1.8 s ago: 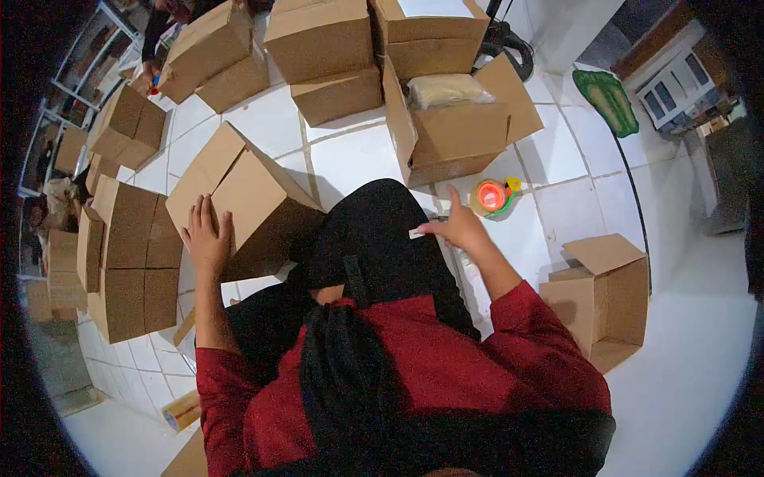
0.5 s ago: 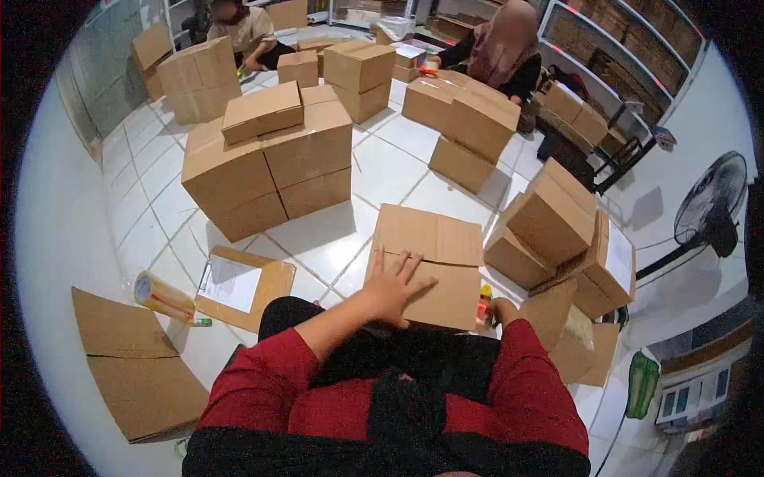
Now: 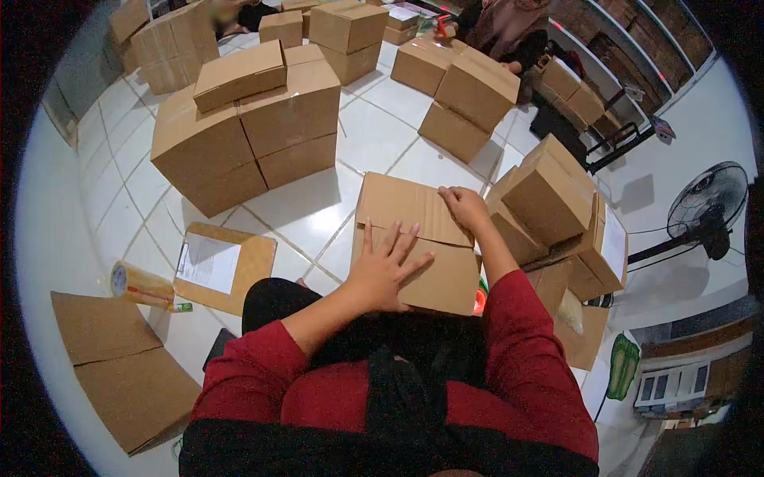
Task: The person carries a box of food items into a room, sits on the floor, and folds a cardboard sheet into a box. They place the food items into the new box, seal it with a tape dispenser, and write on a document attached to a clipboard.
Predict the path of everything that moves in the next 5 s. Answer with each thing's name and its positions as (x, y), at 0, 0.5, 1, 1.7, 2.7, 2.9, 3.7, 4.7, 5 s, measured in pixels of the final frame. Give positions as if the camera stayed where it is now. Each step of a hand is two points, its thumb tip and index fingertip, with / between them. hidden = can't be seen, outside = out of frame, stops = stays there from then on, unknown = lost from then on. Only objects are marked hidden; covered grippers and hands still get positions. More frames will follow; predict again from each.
plain cardboard box: (418, 242) (421, 247) (416, 246) (413, 255) (419, 254) (435, 240) (365, 269) (403, 223) (412, 220)
left hand: (407, 308)/(434, 255) (421, 312)/(435, 255) (435, 313)/(457, 268) (387, 270)/(397, 258) (339, 273)/(334, 237) (302, 283)/(314, 233) (279, 356)/(297, 349) (417, 246)/(404, 203) (426, 249)/(403, 203)
right hand: (443, 191)/(445, 194) (452, 197)/(457, 200) (458, 199)/(463, 202) (429, 288)/(432, 256) (504, 296)/(505, 271) (525, 278)/(533, 253) (517, 266)/(498, 243) (431, 260)/(436, 221) (450, 248)/(434, 213)

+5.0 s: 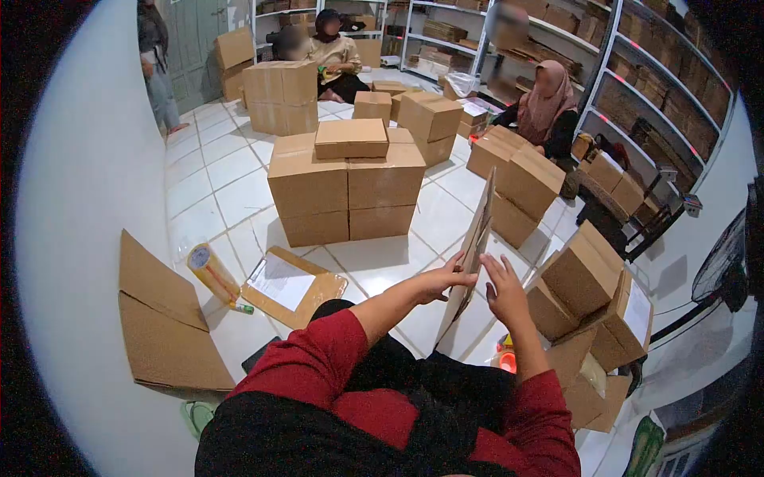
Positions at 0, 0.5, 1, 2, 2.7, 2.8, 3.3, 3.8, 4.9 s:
plain cardboard box: (469, 262) (491, 268) (479, 280) (464, 274) (453, 280) (453, 278) (452, 276) (453, 281) (459, 291)
left hand: (477, 279)/(464, 254) (451, 256)/(447, 219) (450, 271)/(473, 260) (465, 262)/(452, 262) (470, 280)/(480, 267) (466, 287)/(476, 278) (460, 278)/(469, 274) (460, 221)/(454, 208) (450, 288)/(454, 267)
right hand: (493, 288)/(485, 257) (496, 298)/(495, 287) (471, 320)/(473, 313) (518, 299)/(517, 268) (470, 307)/(483, 285) (482, 313)/(484, 294) (488, 305)/(488, 270) (470, 290)/(510, 274) (506, 364)/(515, 354)

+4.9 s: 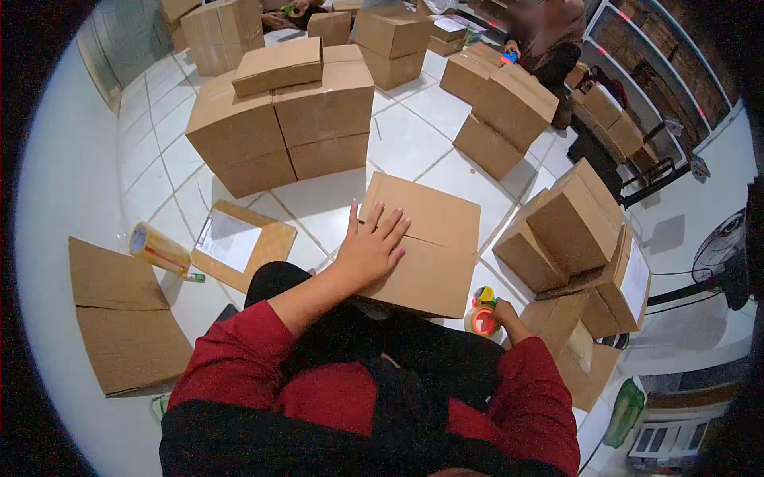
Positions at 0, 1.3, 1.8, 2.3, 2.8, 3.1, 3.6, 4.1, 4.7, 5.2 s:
plain cardboard box: (418, 247) (412, 256) (412, 256) (412, 256) (412, 256) (407, 251) (406, 257) (417, 260) (433, 255) (431, 249)
orange and green tape dispenser: (483, 316) (450, 233) (445, 234) (427, 234) (398, 222) (395, 223) (400, 227) (411, 228) (534, 275) (491, 277)
left hand: (402, 249)/(407, 220) (429, 201)/(431, 220) (417, 209)/(417, 215) (337, 194)/(341, 195) (334, 200)/(336, 205) (358, 220)/(358, 231) (375, 232)/(355, 209) (378, 267)/(403, 201) (383, 267)/(407, 201) (407, 237)/(411, 194)
right hand: (483, 318)/(494, 306) (449, 253)/(471, 214) (446, 254)/(454, 204) (442, 254)/(425, 215) (417, 239)/(397, 206) (410, 240)/(395, 207) (415, 243)/(398, 212) (424, 250)/(409, 216) (539, 296)/(536, 261) (500, 293)/(493, 261)

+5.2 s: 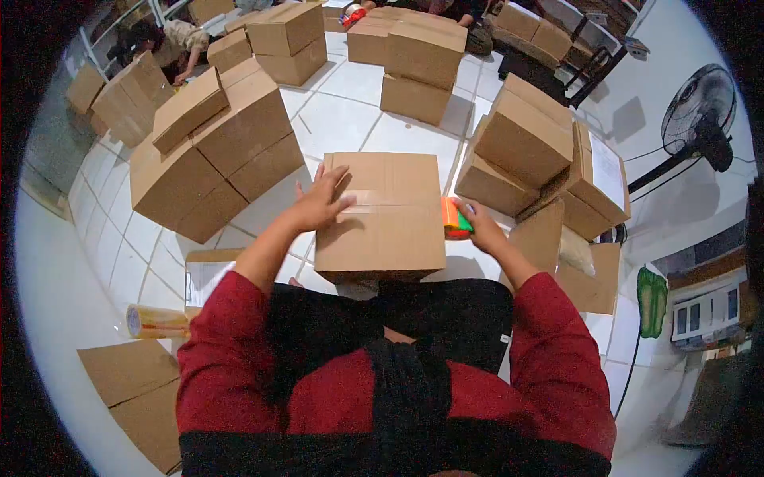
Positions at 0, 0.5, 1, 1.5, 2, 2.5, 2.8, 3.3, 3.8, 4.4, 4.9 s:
plain cardboard box: (381, 215) (368, 220) (370, 218) (363, 218) (363, 216) (373, 219) (370, 219) (371, 180) (397, 202) stops
orange and green tape dispenser: (457, 218) (458, 234) (481, 244) (445, 236) (468, 260) stops
clipboard with printed sheets: (209, 279) (209, 279) (209, 279) (209, 279) (209, 279) (209, 279) (209, 279) (209, 279) (209, 279) (209, 279) (221, 292)
black pen: hidden hidden hidden hidden hidden hidden hidden hidden (512, 339) (512, 339) (533, 342)
left hand: (354, 213)/(344, 172) (341, 184)/(341, 164) (341, 184)/(342, 164) (340, 183)/(340, 162) (328, 179)/(326, 157) (342, 223)/(343, 199) (322, 217)/(317, 211) (313, 274)/(295, 231) (278, 237)/(272, 218) (365, 248)/(374, 231) (214, 289)/(206, 284)
right hand: (472, 230)/(451, 202) (473, 249)/(461, 217) (493, 255)/(481, 230) (444, 229)/(437, 222) (427, 188)/(429, 170) (398, 232)/(400, 207) (410, 227)/(442, 204) (441, 258)/(463, 206) (562, 314)/(562, 300) (523, 336)/(524, 330) (496, 321)/(494, 315)

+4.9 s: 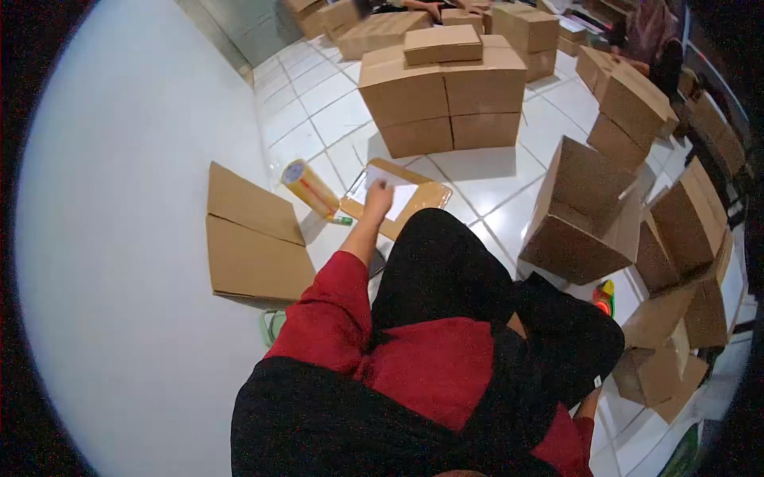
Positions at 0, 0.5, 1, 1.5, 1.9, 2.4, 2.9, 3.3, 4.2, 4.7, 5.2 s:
clipboard with printed sheets: (396, 197) (397, 194) (396, 187) (345, 146) (422, 244) (421, 230) (421, 227) (421, 228) (418, 224) (419, 230) (425, 234)
black pen: (609, 406) (623, 419) (666, 361) (595, 237) (485, 244) (467, 231) (477, 224) (475, 224) (461, 221) (503, 223) (475, 192)
left hand: (396, 187)/(390, 181) (386, 208)/(385, 217) (385, 198)/(384, 200) (301, 171)/(302, 164) (378, 241)/(371, 228) (435, 267)/(443, 233) (426, 250)/(427, 247) (436, 266)/(435, 244) (441, 248)/(444, 234) (396, 145)/(396, 146) (397, 144)/(400, 151)
right hand: (590, 374)/(591, 368) (632, 411)/(635, 412) (671, 356)/(675, 356) (589, 244)/(591, 238) (479, 256)/(479, 246) (465, 244)/(461, 241) (468, 245)/(468, 253) (463, 246)/(470, 253) (458, 233)/(461, 244) (503, 214)/(494, 220) (467, 188)/(472, 184)

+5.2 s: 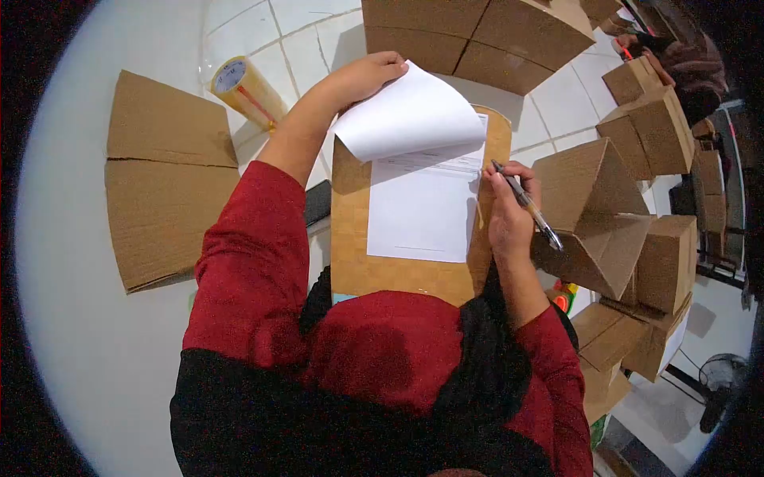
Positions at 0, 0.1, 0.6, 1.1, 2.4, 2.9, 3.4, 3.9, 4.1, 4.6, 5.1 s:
clipboard with printed sheets: (415, 205) (415, 205) (417, 207) (417, 208) (417, 205) (416, 202) (410, 198) (363, 88) (359, 120) (420, 149) (420, 149)
black pen: (526, 205) (525, 206) (515, 217) (509, 215) (508, 210) (541, 216) (628, 380) (556, 429) (514, 426) (499, 402) (499, 402)
left hand: (408, 66)/(406, 77) (410, 70)/(407, 81) (411, 72)/(410, 82) (410, 73)/(409, 80) (405, 70)/(407, 82) (405, 65)/(408, 79) (356, 103)/(358, 94) (270, 96)/(275, 92) (295, 135)/(303, 130) (554, 201)/(572, 175) (574, 264)/(586, 262)
right hand: (502, 177)/(508, 172) (491, 178)/(502, 174) (485, 188)/(493, 192) (481, 186)/(487, 190) (479, 184)/(486, 186) (515, 189)/(522, 189) (636, 363)/(638, 347) (574, 418)/(559, 428) (532, 412)/(514, 417) (518, 401)/(520, 403) (604, 385)/(602, 385)

